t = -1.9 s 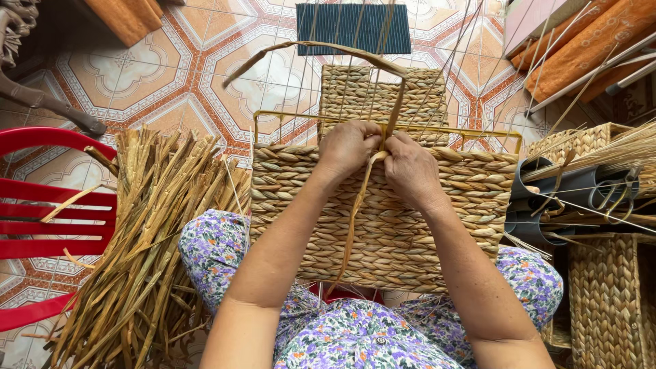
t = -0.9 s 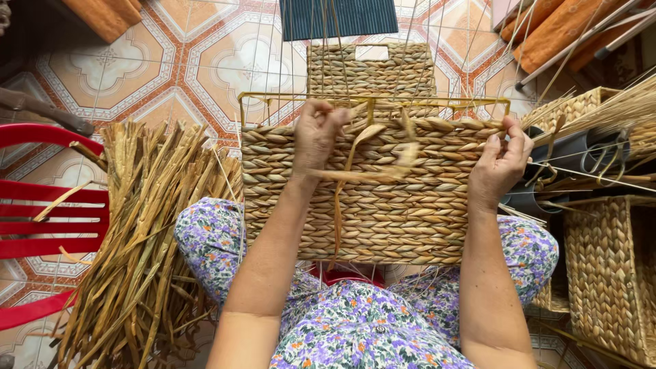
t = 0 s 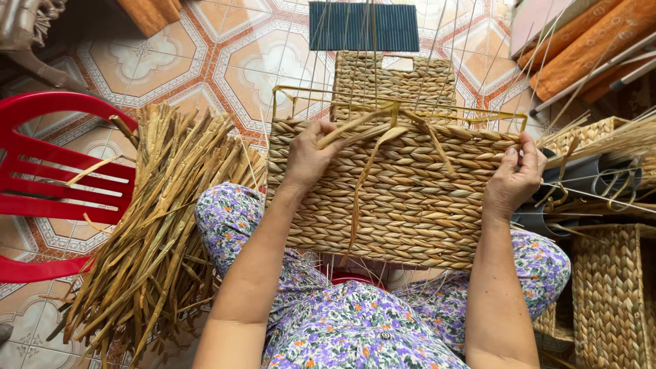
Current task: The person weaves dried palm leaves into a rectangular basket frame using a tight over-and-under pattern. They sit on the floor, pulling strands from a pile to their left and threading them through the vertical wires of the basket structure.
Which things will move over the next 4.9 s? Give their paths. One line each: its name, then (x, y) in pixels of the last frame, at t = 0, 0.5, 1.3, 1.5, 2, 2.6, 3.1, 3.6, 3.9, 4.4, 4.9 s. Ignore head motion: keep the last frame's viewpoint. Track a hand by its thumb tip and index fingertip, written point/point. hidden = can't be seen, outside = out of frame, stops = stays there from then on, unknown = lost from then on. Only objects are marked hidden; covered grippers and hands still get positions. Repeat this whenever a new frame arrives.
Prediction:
partly woven basket on yellow wire frame: (390, 189) (393, 189) (405, 215) (403, 214) (401, 196) (404, 164) (406, 164) (406, 175) (405, 166) (406, 167) (405, 161)
long dried palm strand: (377, 115) (310, 122) (298, 168) (298, 168) (298, 168) (298, 168) (340, 143) (295, 114) (295, 114) (295, 114) (359, 90)
tan dried palm strand: (358, 187) (358, 187) (358, 187) (358, 187) (358, 187) (358, 187) (366, 130) (344, 79) (333, 68) (289, 113) hidden
left hand: (340, 140)/(334, 135) (253, 109)/(264, 106) (284, 201)/(288, 199) (283, 197)/(284, 185) (279, 177)/(273, 169) (317, 150)/(305, 147) (353, 108)/(361, 98) (391, 115)/(392, 113) (384, 80)/(400, 93) (360, 131)/(357, 113) (355, 110)/(353, 93)
right hand: (515, 150)/(523, 135) (513, 156)/(527, 139) (537, 186)/(548, 165) (535, 184)/(546, 164) (534, 173)/(541, 154) (512, 126)/(509, 116) (398, 127)/(394, 109) (406, 116)/(404, 109) (398, 111)/(398, 105) (397, 110)/(399, 105) (379, 121)/(379, 109)

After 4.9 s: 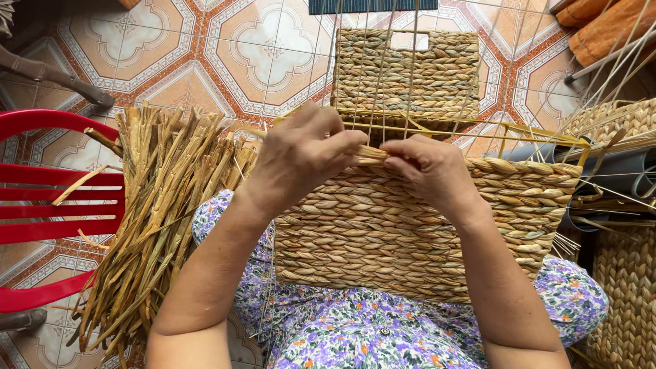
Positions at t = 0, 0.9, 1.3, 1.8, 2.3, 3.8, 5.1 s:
long dried palm strand: (361, 156) (329, 73) (259, 110) hidden hidden hidden hidden
left hand: (358, 159)/(356, 141) (363, 112)/(389, 108) (349, 149)/(347, 122) (346, 173)/(346, 156) (365, 145)/(362, 142) (324, 159)/(332, 150) (327, 147)/(335, 112)
right hand: (388, 159)/(387, 144) (389, 141)/(386, 133) (387, 158)/(383, 144) (393, 140)/(392, 131) (379, 150)/(382, 140) (363, 160)/(359, 138) (353, 146)/(349, 139)

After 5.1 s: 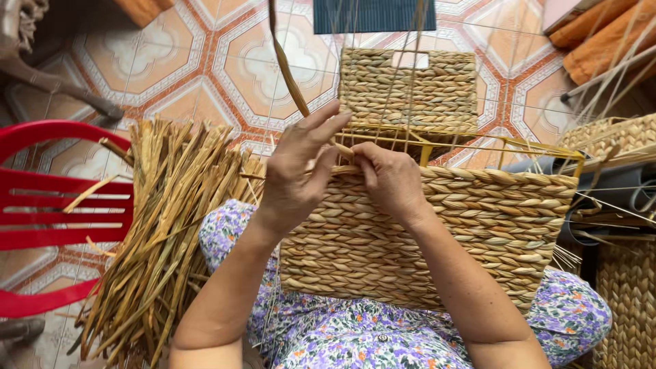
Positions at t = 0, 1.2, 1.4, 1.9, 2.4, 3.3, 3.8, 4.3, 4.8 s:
left hand: (332, 156)/(341, 123) (334, 157)/(325, 156) (345, 150)/(344, 146) (307, 167)/(301, 156) (304, 180)/(302, 165) (320, 131)/(327, 138) (287, 170)/(278, 159) (280, 163)/(268, 157) (317, 146)/(317, 141)
right hand: (356, 156)/(352, 148) (346, 156)/(343, 150) (355, 153)/(352, 143) (342, 157)/(338, 149) (346, 147)/(345, 141) (340, 148)/(337, 145) (332, 146)/(333, 143) (314, 164)/(310, 150) (329, 147)/(328, 140)

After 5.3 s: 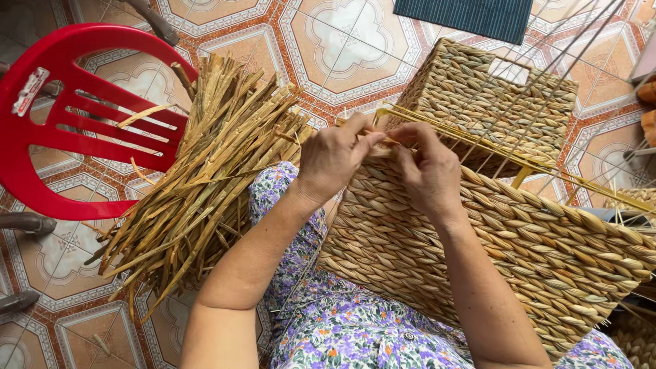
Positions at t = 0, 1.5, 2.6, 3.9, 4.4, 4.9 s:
partly woven basket on yellow wire frame: (482, 246) (482, 242) (488, 243) (485, 248) (479, 246) (463, 241)
long olive-tan dried palm strand: hidden hidden (252, 125) (236, 186) (241, 220) (334, 160)
left hand: (381, 141)/(371, 131) (235, 3)/outside (399, 155)/(391, 147) (375, 162)/(361, 156) (367, 127)/(382, 122) (331, 112)/(344, 113)
right hand: (399, 145)/(399, 136) (429, 142)/(431, 122) (409, 147)/(412, 141) (395, 131)/(401, 123) (376, 150)/(377, 144) (436, 174)/(439, 157)

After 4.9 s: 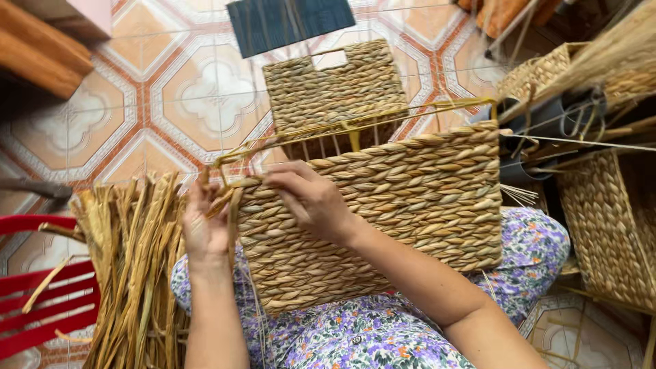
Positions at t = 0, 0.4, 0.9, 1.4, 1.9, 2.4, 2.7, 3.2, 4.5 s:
long olive-tan dried palm strand: (233, 220) (219, 260) stops
thin pale cord: hidden hidden hidden hidden (624, 75) (494, 203) (397, 298) (385, 300) (310, 215)
left hand: (192, 191)/(207, 183) (144, 196)/(159, 196) (73, 244)/(48, 238) (96, 240)/(57, 234) (115, 232)/(75, 221) (421, 244)/(441, 206) (362, 182)/(367, 153) (364, 253)/(374, 236) (213, 211)/(243, 210)
right hand: (280, 191)/(268, 178) (483, 145)/(476, 137) (519, 87)/(521, 72) (521, 86)/(518, 83) (647, 61)/(642, 47) (651, 289)/(643, 280) (465, 348)/(457, 346) (404, 195)/(395, 178) (330, 233)/(323, 215)

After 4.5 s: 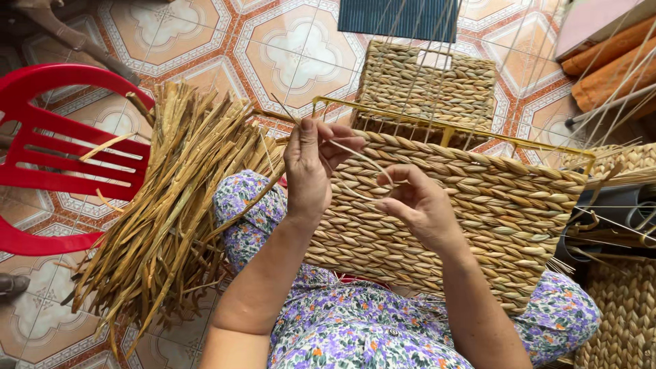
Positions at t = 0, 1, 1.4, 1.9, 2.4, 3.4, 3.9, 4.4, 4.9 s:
long olive-tan dried palm strand: (251, 203) (251, 203) (222, 214) (236, 194) (226, 190) (259, 114) (263, 91) (266, 96) (254, 117)
thin pale cord: (379, 169) (294, 172) (305, 126) hidden hidden hidden hidden hidden hidden
left hand: (300, 123)/(325, 135) (304, 176)/(301, 161) (295, 157)/(283, 136) (306, 151)/(299, 140) (313, 131)/(308, 130) (312, 125)/(320, 122) (327, 120)/(334, 111) (322, 124)/(320, 106) (314, 116)/(316, 109)
right hand: (386, 195)/(386, 177) (538, 2)/(531, 4) (310, 79)/(312, 82) (303, 117)/(311, 120) (310, 115)/(302, 108) (307, 112)/(294, 103) (344, 110)/(329, 105) (343, 116)/(344, 110) (337, 123)/(350, 122)

